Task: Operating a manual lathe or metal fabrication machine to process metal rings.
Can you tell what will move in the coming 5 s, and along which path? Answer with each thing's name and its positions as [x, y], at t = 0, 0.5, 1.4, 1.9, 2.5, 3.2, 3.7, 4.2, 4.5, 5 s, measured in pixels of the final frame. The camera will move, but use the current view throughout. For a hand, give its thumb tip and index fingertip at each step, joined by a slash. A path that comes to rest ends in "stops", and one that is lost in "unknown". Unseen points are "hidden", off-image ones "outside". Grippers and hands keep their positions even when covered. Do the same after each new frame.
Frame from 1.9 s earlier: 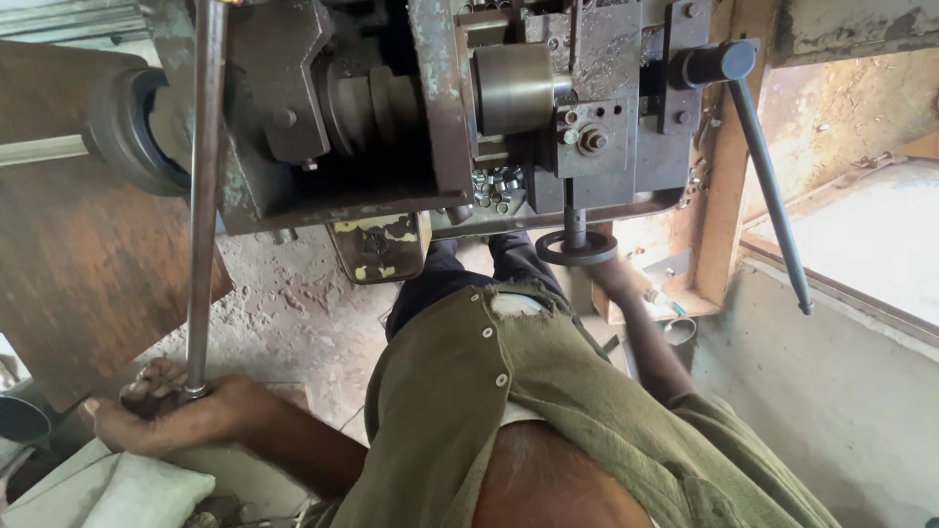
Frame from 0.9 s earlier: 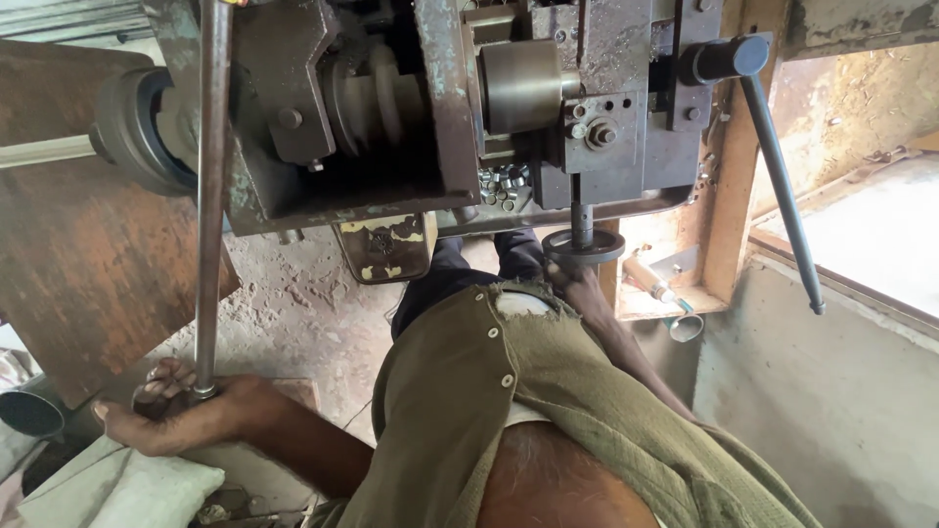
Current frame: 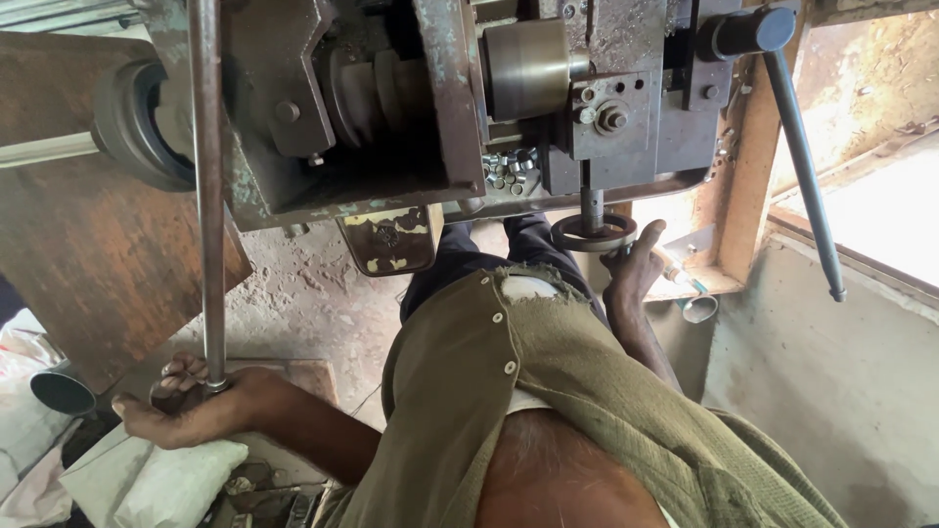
long steel lever: [210, 194] [210, 194] [208, 195] [221, 197] [218, 195] [215, 199] [222, 198] [237, 200] [219, 196] [219, 197]
left hand: [119, 417]/[153, 387] [124, 420]/[151, 385] [153, 398]/[118, 397] [175, 366]/[131, 399] [133, 416]/[133, 378] [155, 403]/[126, 392] [173, 374]/[126, 391] [209, 363]/[162, 395] [173, 354]/[125, 389] [158, 400]/[135, 378]
right hand: [663, 226]/[617, 238] [669, 221]/[624, 251] [592, 257]/[580, 251] [569, 240]/[560, 232] [569, 260]/[570, 262] [664, 224]/[623, 255] [583, 236]/[578, 236] [574, 234]/[569, 228] [576, 255]/[574, 251] [609, 235]/[593, 244]

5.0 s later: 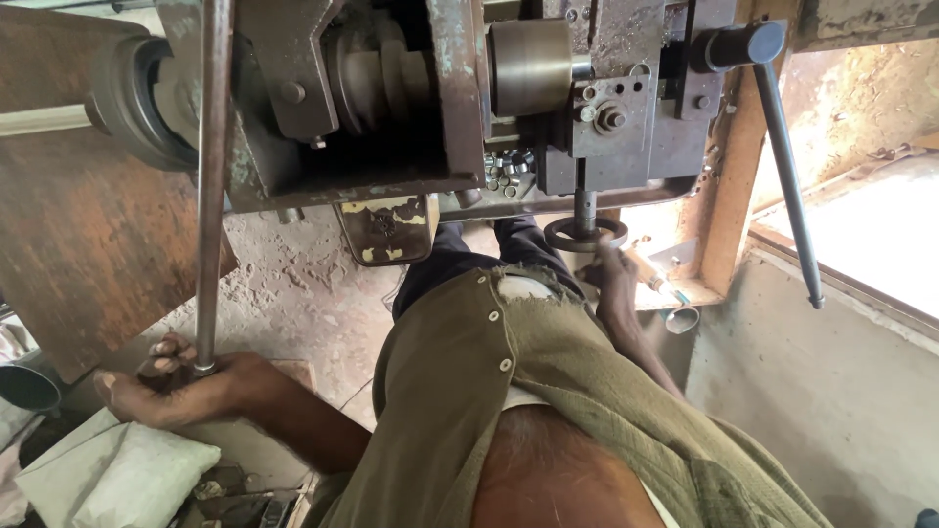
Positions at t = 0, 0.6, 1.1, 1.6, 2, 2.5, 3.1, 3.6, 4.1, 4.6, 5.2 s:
long steel lever: [211, 183] [211, 185] [213, 186] [234, 192] [217, 188] stops
left hand: [140, 389]/[116, 366] [139, 390]/[116, 360] [141, 385]/[125, 355] [200, 350]/[154, 379] [128, 391]/[110, 357] [129, 399]/[105, 362] [131, 395]/[110, 360] [134, 377]/[105, 377] [160, 357]/[119, 378] [156, 375]/[114, 373] [129, 399]/[112, 366]
right hand: [602, 239]/[586, 247] [661, 225]/[618, 254] [553, 235]/[553, 233] [578, 233]/[566, 229] [582, 257]/[579, 252] [622, 236]/[597, 238] [657, 225]/[616, 249] [610, 247]/[598, 238] [564, 241]/[556, 237] [555, 253]/[560, 244] [658, 224]/[609, 245]

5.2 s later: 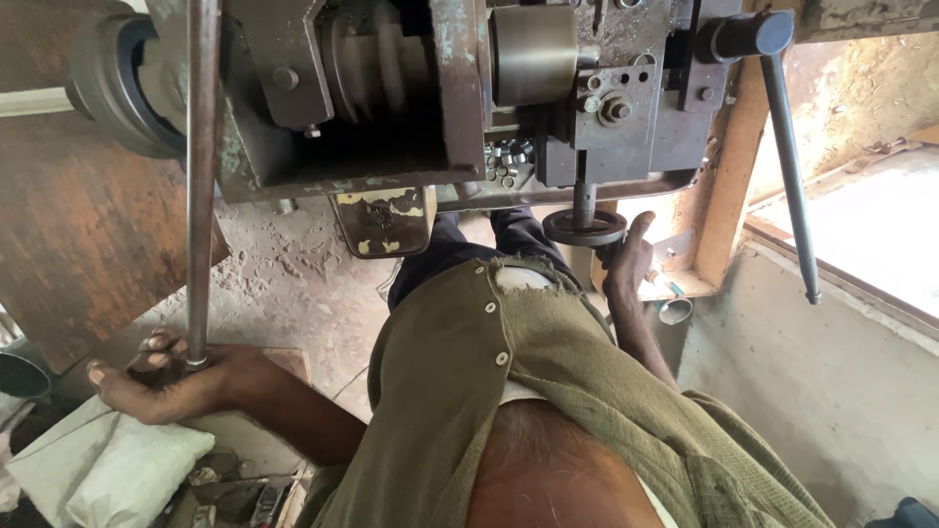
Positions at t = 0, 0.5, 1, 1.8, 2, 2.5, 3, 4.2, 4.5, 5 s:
long steel lever: [201, 182] [208, 180] [222, 187] [204, 181] stops
left hand: [114, 391]/[95, 357] [125, 378]/[98, 366] [198, 342]/[145, 374] [109, 386]/[93, 353] [120, 388]/[94, 358] [122, 392]/[97, 356] [130, 383]/[105, 359] [123, 391]/[97, 367] [124, 387]/[95, 367] [154, 356]/[109, 376]
right hand: [654, 217]/[605, 238] [553, 227]/[554, 234] [562, 236]/[556, 226] [585, 239]/[575, 237] [648, 224]/[607, 224] [665, 222]/[620, 248] [571, 228]/[566, 228] [582, 242]/[572, 244] [659, 225]/[607, 230] [666, 217]/[613, 236]

